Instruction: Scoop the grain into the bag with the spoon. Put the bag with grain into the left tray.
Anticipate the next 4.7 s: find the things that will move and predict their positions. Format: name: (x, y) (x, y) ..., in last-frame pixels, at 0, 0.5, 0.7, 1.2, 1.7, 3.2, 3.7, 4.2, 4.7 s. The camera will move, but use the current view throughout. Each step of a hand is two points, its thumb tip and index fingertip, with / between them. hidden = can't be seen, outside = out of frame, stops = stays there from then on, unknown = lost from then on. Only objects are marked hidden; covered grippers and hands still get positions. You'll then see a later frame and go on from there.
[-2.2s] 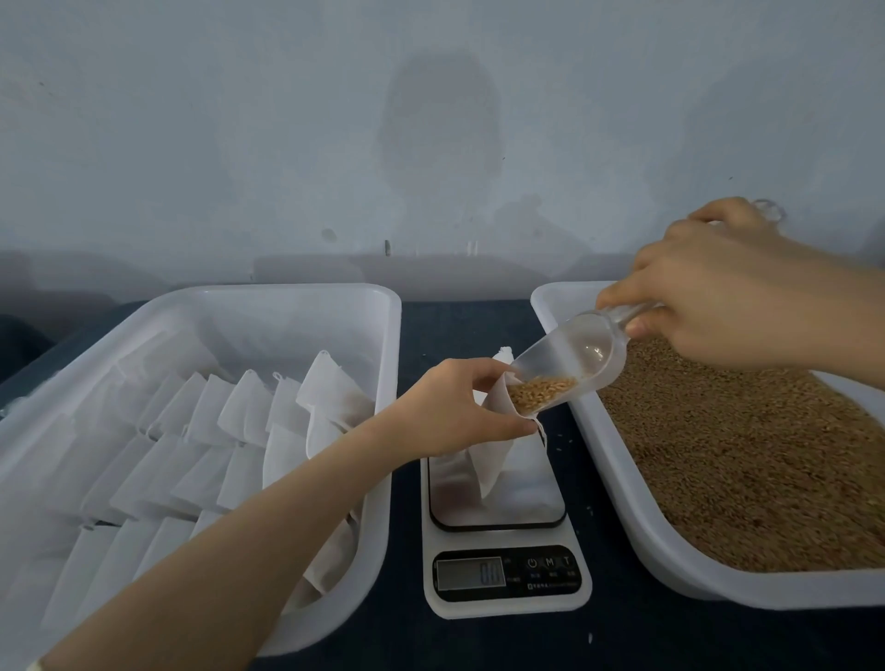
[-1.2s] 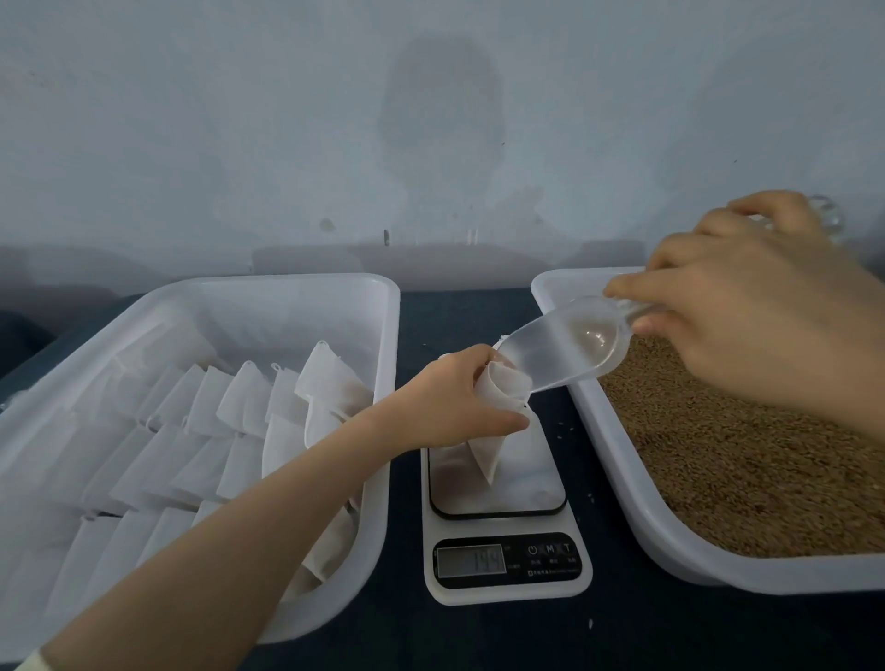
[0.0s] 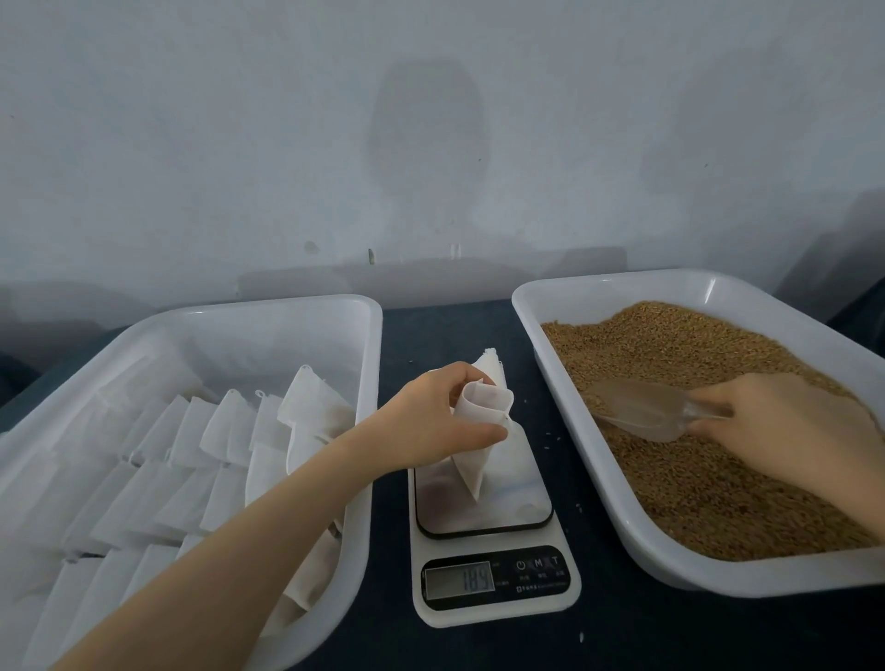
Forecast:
clear plastic scoop: (646, 410) (657, 414) (653, 393) (579, 368) (557, 361) (609, 395) (607, 376) stops
white drawstring filter bag: (476, 448) (476, 448) (476, 449) (476, 451) (475, 449) (474, 447) (472, 447) (489, 413) (479, 413)
left hand: (506, 426)/(497, 387) (506, 426)/(497, 390) (506, 427)/(496, 390) (508, 427)/(498, 383) (509, 417)/(500, 383) (508, 413)/(492, 387) (501, 412)/(492, 386) (479, 403)/(482, 370) (459, 395)/(454, 396)
right hand: (681, 419)/(669, 404) (697, 436)/(685, 404) (700, 415)/(686, 379) (638, 362)/(606, 329) (606, 326)/(572, 302) (627, 423)/(648, 412) (468, 406)/(465, 407) (507, 378)/(487, 354) (513, 376)/(496, 363)

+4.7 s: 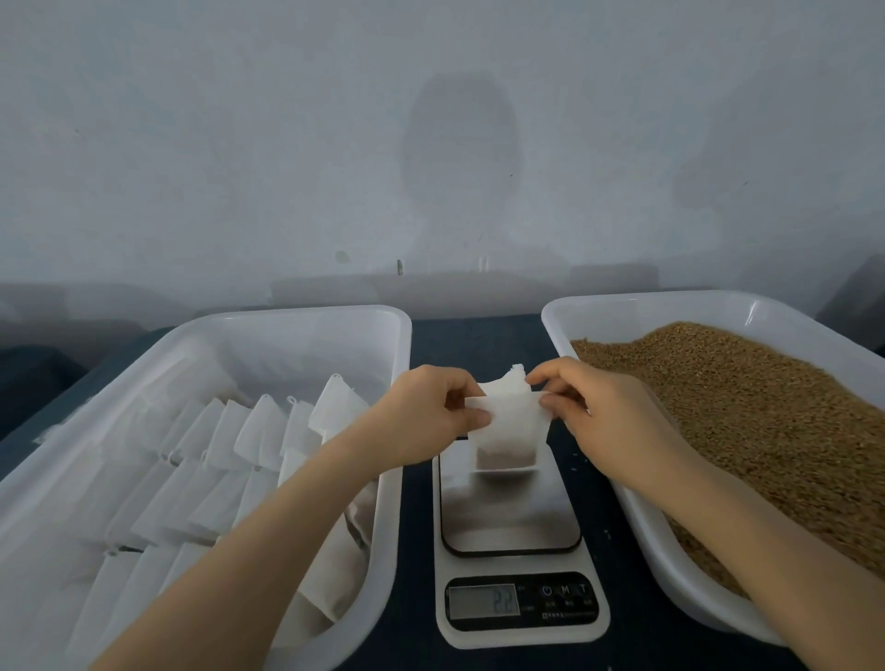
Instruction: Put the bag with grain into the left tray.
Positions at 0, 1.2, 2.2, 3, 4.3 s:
white drawstring filter bag: (507, 430) (504, 435) (506, 441) (251, 356) (226, 388)
white drawstring filter bag: hidden hidden hidden (488, 400) (523, 398)
left hand: (487, 411)/(482, 412) (489, 428)/(485, 409) (506, 424)/(488, 441) (243, 351)/(239, 369) (505, 419)/(484, 416)
right hand: (543, 394)/(527, 380) (538, 408)/(522, 396) (528, 389)/(514, 387) (536, 381)/(520, 367) (573, 367)/(548, 361)

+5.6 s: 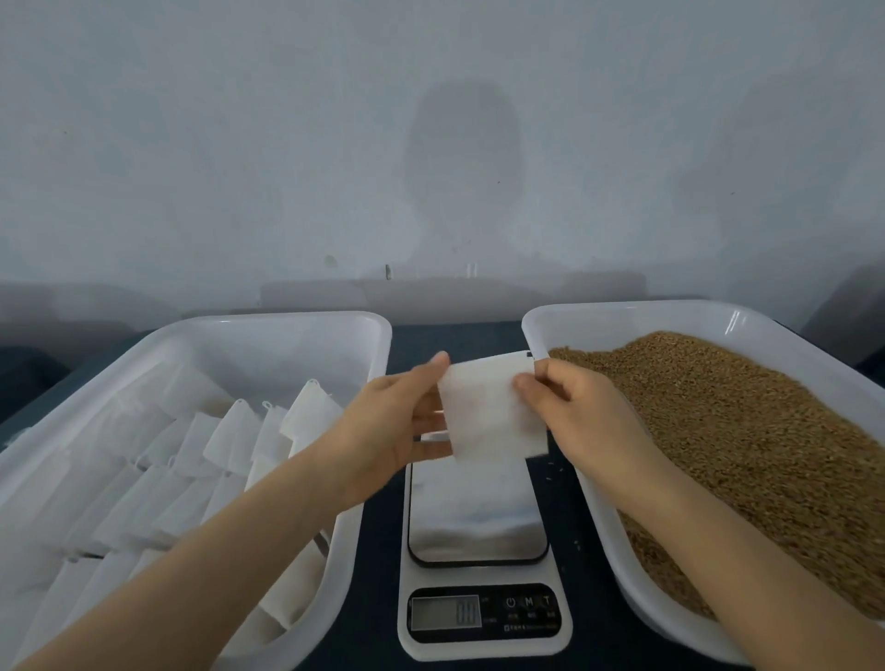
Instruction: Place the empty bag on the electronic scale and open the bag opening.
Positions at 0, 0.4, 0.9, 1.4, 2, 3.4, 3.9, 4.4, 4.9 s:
white drawstring filter bag: (492, 407) (497, 457) (489, 425) (443, 390) (474, 414) (479, 444) (474, 436) (471, 436) (472, 443)
left hand: (451, 365)/(478, 386) (472, 419)/(481, 427) (468, 409)/(475, 418) (479, 410)/(482, 421) (469, 403)/(473, 415) (515, 474)/(512, 381) (518, 466)/(500, 398) (502, 450)/(489, 397) (502, 452)/(490, 396)
right hand: (515, 373)/(511, 395) (512, 391)/(520, 418) (511, 383)/(511, 383) (476, 402)/(465, 405) (500, 412)/(479, 411) (482, 417)/(486, 453) (490, 418)/(481, 439) (562, 374)/(559, 396) (634, 451)/(645, 449)

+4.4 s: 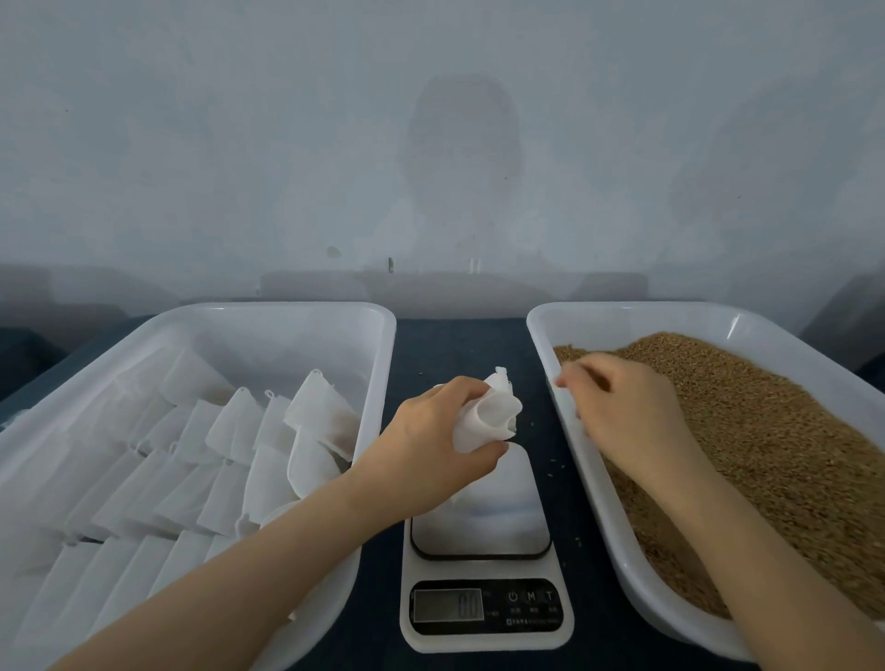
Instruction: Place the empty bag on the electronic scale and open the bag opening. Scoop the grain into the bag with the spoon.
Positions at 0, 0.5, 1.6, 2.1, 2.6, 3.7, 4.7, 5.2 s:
clear plastic scoop: (617, 418) (613, 420) (693, 457) (664, 462) (661, 461) (587, 438) (574, 438) (562, 429)
white drawstring filter bag: (483, 429) (482, 435) (475, 456) (477, 457) (481, 461) (468, 474) (485, 460) (477, 469)
left hand: (509, 445)/(496, 392) (509, 447)/(497, 391) (506, 454)/(500, 404) (507, 463)/(503, 407) (506, 470)/(503, 410) (514, 469)/(516, 425) (524, 483)/(517, 407) (533, 481)/(524, 416)
right hand: (570, 371)/(566, 393) (637, 450)/(648, 449) (742, 501)/(754, 502) (692, 495)/(693, 466) (695, 495)/(714, 485) (642, 449)/(624, 417) (612, 434)/(596, 414) (605, 420)/(580, 388)

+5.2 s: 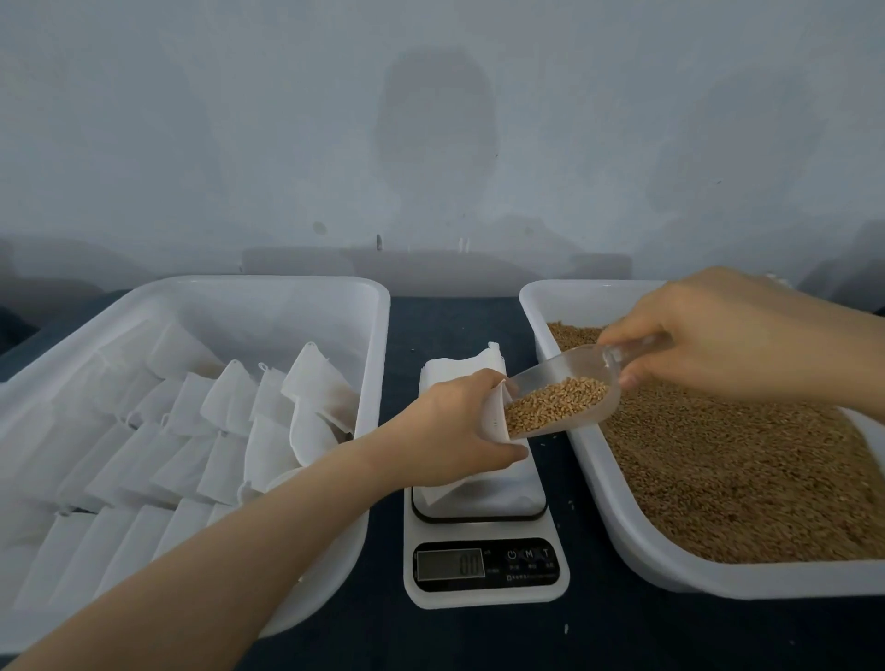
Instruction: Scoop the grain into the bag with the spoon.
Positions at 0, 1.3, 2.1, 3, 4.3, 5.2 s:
clear plastic scoop: (567, 392) (539, 385) (545, 394) (571, 383) (612, 407) (592, 352)
white drawstring filter bag: (477, 436) (474, 449) (474, 449) (474, 429) (482, 417) (484, 417)
left hand: (533, 446)/(523, 385) (533, 431)/(519, 382) (527, 437)/(517, 382) (455, 384)/(472, 383) (458, 401)/(464, 399) (461, 377)/(458, 381)
right hand: (606, 383)/(581, 354) (594, 369)/(570, 337) (600, 385)/(586, 371) (625, 398)/(607, 366) (636, 427)/(662, 436) (651, 367)/(638, 337)

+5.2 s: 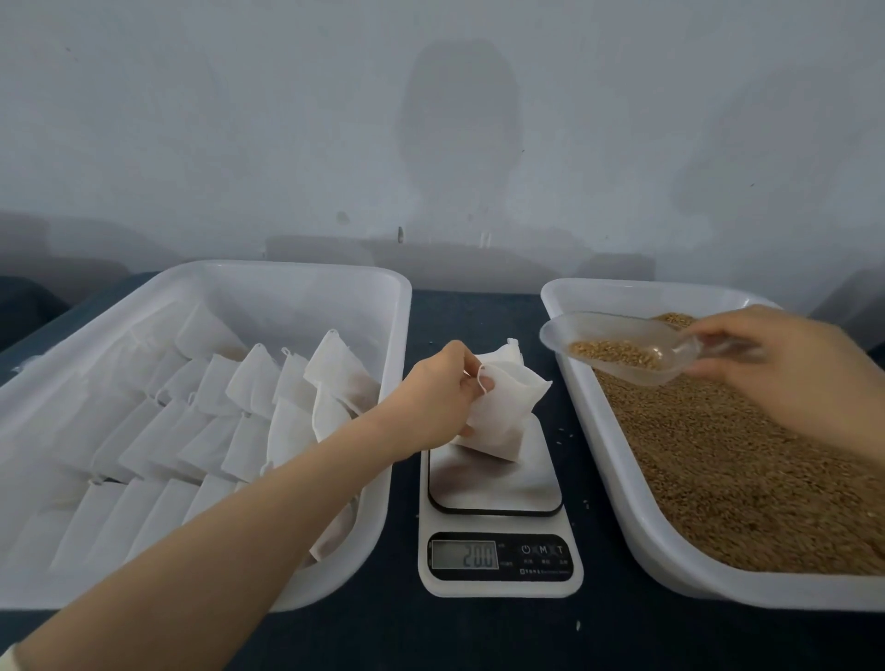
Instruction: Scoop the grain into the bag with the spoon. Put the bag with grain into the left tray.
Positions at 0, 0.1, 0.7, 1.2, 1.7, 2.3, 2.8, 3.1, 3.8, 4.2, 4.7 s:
clear plastic scoop: (625, 349) (607, 351) (569, 346) (564, 347) (562, 346) (593, 364) (648, 407) (668, 400) stops
left hand: (483, 370)/(479, 375) (480, 368)/(480, 375) (485, 367)/(483, 368) (483, 368)/(483, 369) (481, 370)/(484, 368) (478, 361)/(482, 366) (470, 372)/(481, 365) (477, 381)/(489, 379) (464, 370)/(477, 372) (492, 365)/(497, 372) (481, 342)/(496, 371)
right hand: (678, 370)/(665, 338) (666, 363)/(651, 331) (634, 332)/(620, 299) (630, 328)/(614, 293) (630, 324)/(615, 292) (646, 380)/(637, 352) (671, 427)/(695, 445) (617, 369)/(624, 333) (519, 380)/(532, 389) (517, 390)/(520, 397) (519, 382)/(518, 387)

